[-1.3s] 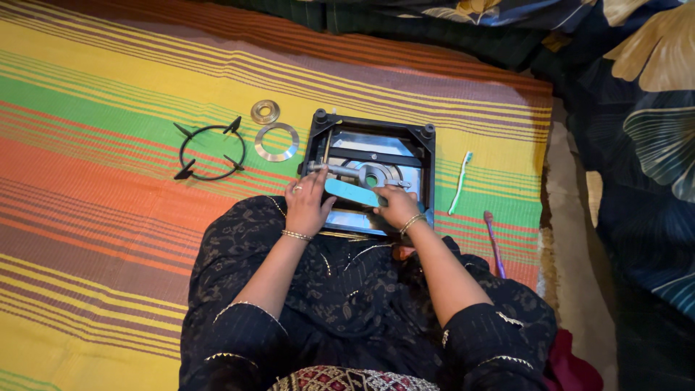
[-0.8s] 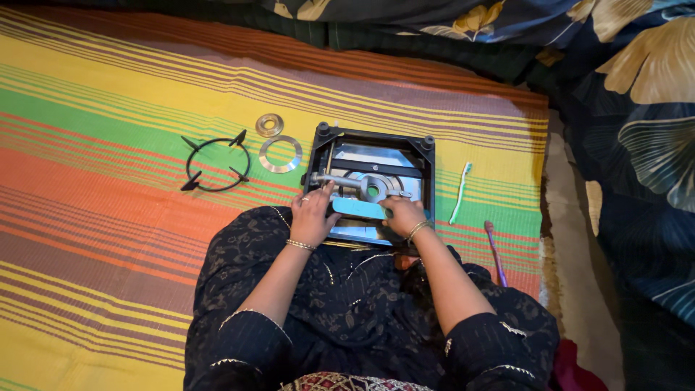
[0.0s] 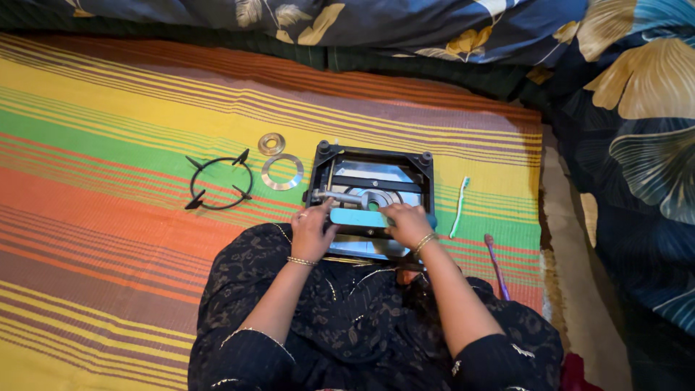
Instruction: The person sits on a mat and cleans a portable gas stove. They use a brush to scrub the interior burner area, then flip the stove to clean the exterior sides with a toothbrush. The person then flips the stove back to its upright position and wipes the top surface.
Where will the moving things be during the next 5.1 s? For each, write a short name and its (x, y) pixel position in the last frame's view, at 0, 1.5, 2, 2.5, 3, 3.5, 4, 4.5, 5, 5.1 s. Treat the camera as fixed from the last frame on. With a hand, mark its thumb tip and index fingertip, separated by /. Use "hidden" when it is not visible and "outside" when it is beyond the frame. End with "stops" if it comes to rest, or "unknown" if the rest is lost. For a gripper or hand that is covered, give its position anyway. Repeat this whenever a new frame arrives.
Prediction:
teal scrubbing brush: (375, 219) (421, 229) (406, 229) (402, 230) (407, 222) (379, 232) (385, 232) (398, 230) (413, 231) (389, 232)
left hand: (337, 228)/(331, 201) (316, 210)/(300, 200) (316, 208)/(301, 199) (315, 210)/(300, 201) (315, 211)/(299, 202) (317, 210)/(300, 201) (318, 210)/(301, 201) (317, 210)/(298, 201) stops
right hand: (386, 232)/(379, 211) (432, 226)/(423, 224) (414, 229)/(410, 225) (413, 232)/(406, 224) (414, 233)/(404, 211) (386, 243)/(377, 222) (394, 243)/(387, 224) (407, 243)/(398, 226) (419, 245)/(411, 228) (397, 243)/(389, 225)

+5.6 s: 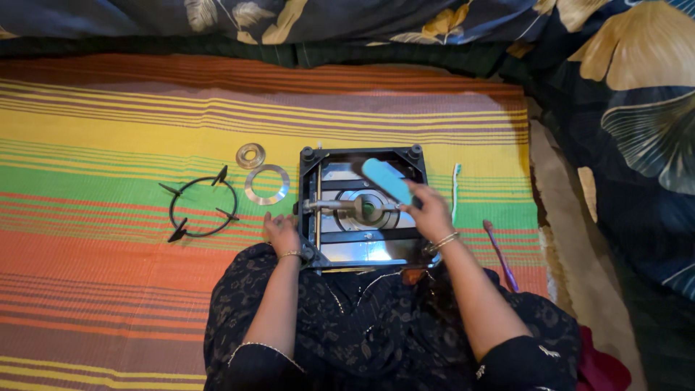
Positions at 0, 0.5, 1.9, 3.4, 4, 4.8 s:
teal scrubbing brush: (401, 191) (420, 181) (383, 173) (357, 180) (404, 178) (371, 188)
left hand: (286, 216)/(267, 209) (306, 205)/(282, 203) (320, 219)/(285, 198) stops
right hand: (402, 209)/(406, 182) (414, 194)/(422, 176) (389, 185)/(382, 166) (362, 192)/(351, 167) (406, 192)/(408, 164) (370, 200)/(374, 176)

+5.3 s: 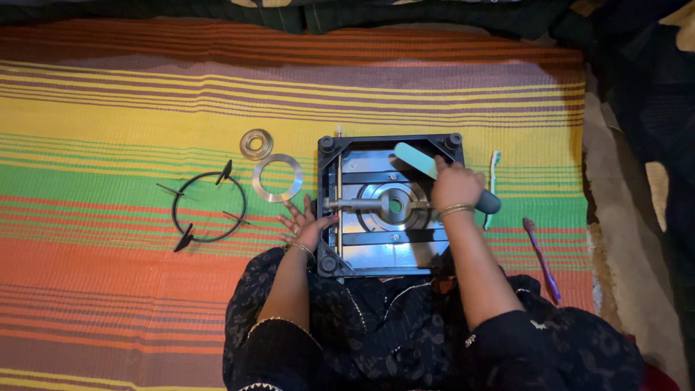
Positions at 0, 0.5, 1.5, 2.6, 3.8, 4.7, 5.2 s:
teal scrubbing brush: (438, 173) (426, 169) (443, 173) (387, 187) (386, 179) (359, 196) (383, 184)
left hand: (339, 216)/(303, 195) (336, 218)/(300, 195) (336, 216)/(298, 194) (337, 216)/(299, 193) (336, 214)/(299, 192) (338, 216)/(302, 194) (343, 201)/(309, 180)
right hand: (440, 180)/(438, 159) (427, 180)/(428, 159) (437, 185)/(449, 170) (384, 200)/(392, 179) (381, 197)/(392, 178) (354, 214)/(364, 191) (381, 208)/(389, 174)

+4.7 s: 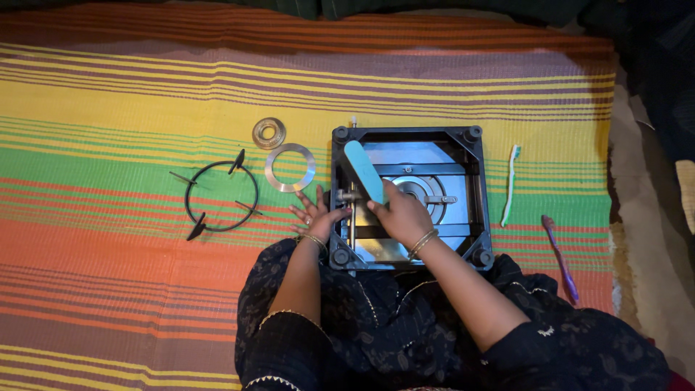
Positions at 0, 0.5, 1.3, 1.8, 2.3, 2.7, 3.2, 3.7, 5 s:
teal scrubbing brush: (374, 189) (400, 177) (473, 180) (473, 181) (431, 195) (422, 204) (436, 199) (438, 195) (434, 220)
left hand: (351, 209)/(315, 186) (356, 194)/(322, 172) (356, 194)/(336, 179) (359, 200)/(348, 190) (359, 201)/(351, 191) (359, 202)/(352, 192) (359, 200)/(347, 189) (356, 208)/(331, 193) (339, 193)/(342, 191)
right hand: (369, 207)/(379, 183) (398, 200)/(406, 166) (460, 190)/(468, 173) (465, 196)/(484, 171) (428, 209)/(434, 177) (421, 221)/(430, 187) (428, 214)/(442, 182) (432, 211)/(448, 176) (449, 228)/(429, 210)

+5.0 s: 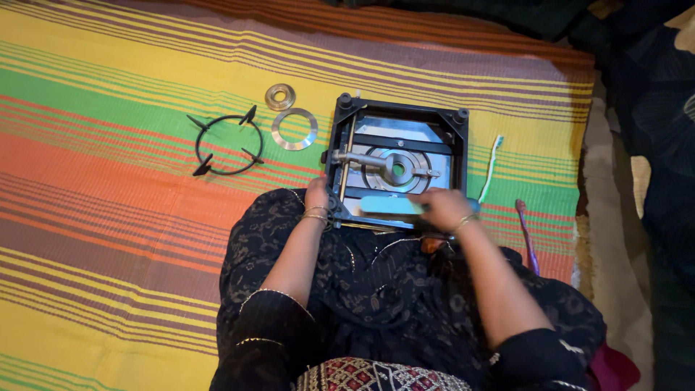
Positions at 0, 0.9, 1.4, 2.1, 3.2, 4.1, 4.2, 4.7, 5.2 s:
teal scrubbing brush: (413, 206) (434, 201) (431, 202) (408, 200) (419, 192) (437, 195) (425, 195) (434, 195) (439, 198)
right hand: (426, 216)/(409, 196) (441, 210)/(425, 193) (440, 208)/(422, 194) (422, 209)/(408, 195) (427, 202)/(415, 183) (447, 206)/(436, 189) (431, 205)/(421, 187) (440, 206)/(429, 188) (444, 208)/(434, 190)

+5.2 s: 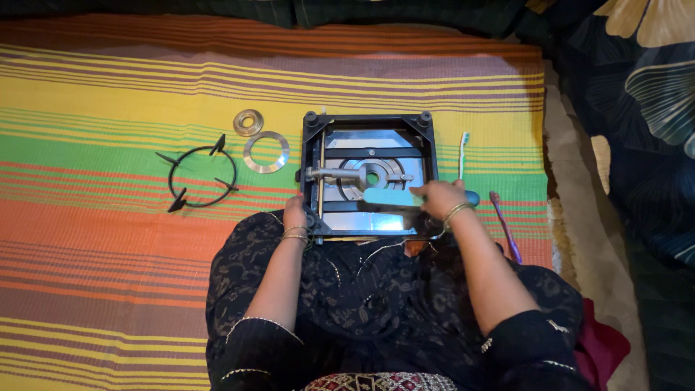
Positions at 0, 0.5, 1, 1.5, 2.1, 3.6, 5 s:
black portable gas stove: (369, 177) (369, 177) (369, 177) (369, 177) (369, 177) (370, 181) (347, 139)
teal scrubbing brush: (414, 199) (413, 160) (420, 188) (395, 174) (505, 172) (479, 189) (479, 189)
left hand: (300, 191)/(303, 191) (299, 188)/(301, 188) (300, 189)/(303, 188) (299, 189)/(302, 189) (297, 187)/(301, 190) (298, 185)/(307, 187) (260, 184)/(272, 170)
right hand: (420, 208)/(408, 192) (413, 178)/(421, 152) (413, 196)/(422, 175) (392, 202)/(398, 173) (488, 180)/(511, 165) (422, 188)/(430, 189) (443, 176)/(453, 141)

